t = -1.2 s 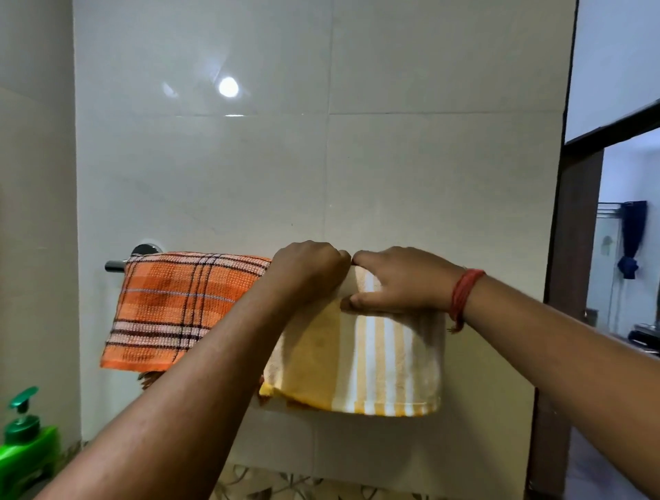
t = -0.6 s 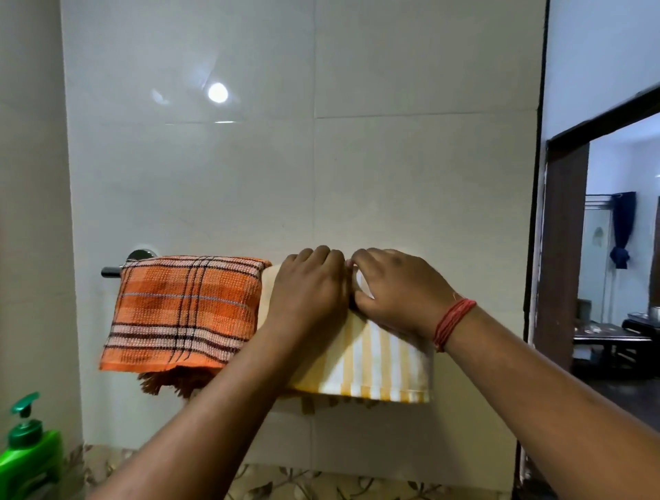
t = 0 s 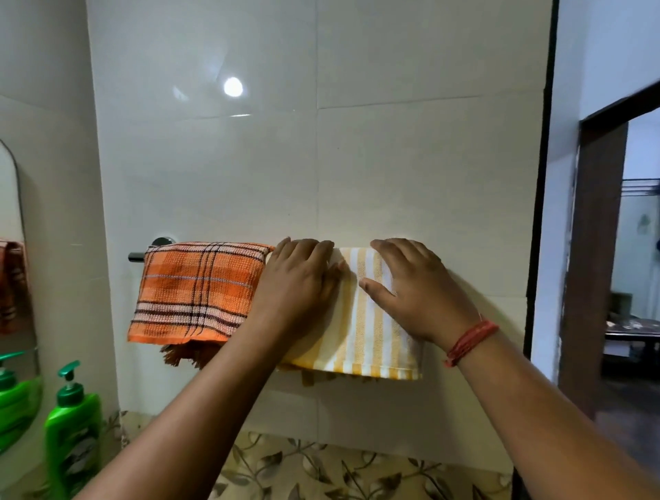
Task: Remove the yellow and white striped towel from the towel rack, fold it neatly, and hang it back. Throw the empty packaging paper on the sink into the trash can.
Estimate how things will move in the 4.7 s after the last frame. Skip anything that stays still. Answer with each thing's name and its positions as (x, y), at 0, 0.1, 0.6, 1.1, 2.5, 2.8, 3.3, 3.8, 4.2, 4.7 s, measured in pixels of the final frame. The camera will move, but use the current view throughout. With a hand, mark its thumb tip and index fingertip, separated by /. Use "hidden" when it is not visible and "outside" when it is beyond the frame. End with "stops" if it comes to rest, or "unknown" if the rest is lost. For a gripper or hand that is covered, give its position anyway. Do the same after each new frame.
left hand: (337, 262)/(328, 247) (331, 279)/(321, 254) (239, 446)/(192, 402) outside outside outside unknown
right hand: (365, 276)/(375, 244) (374, 286)/(380, 255) (273, 465)/(254, 418) outside outside outside unknown

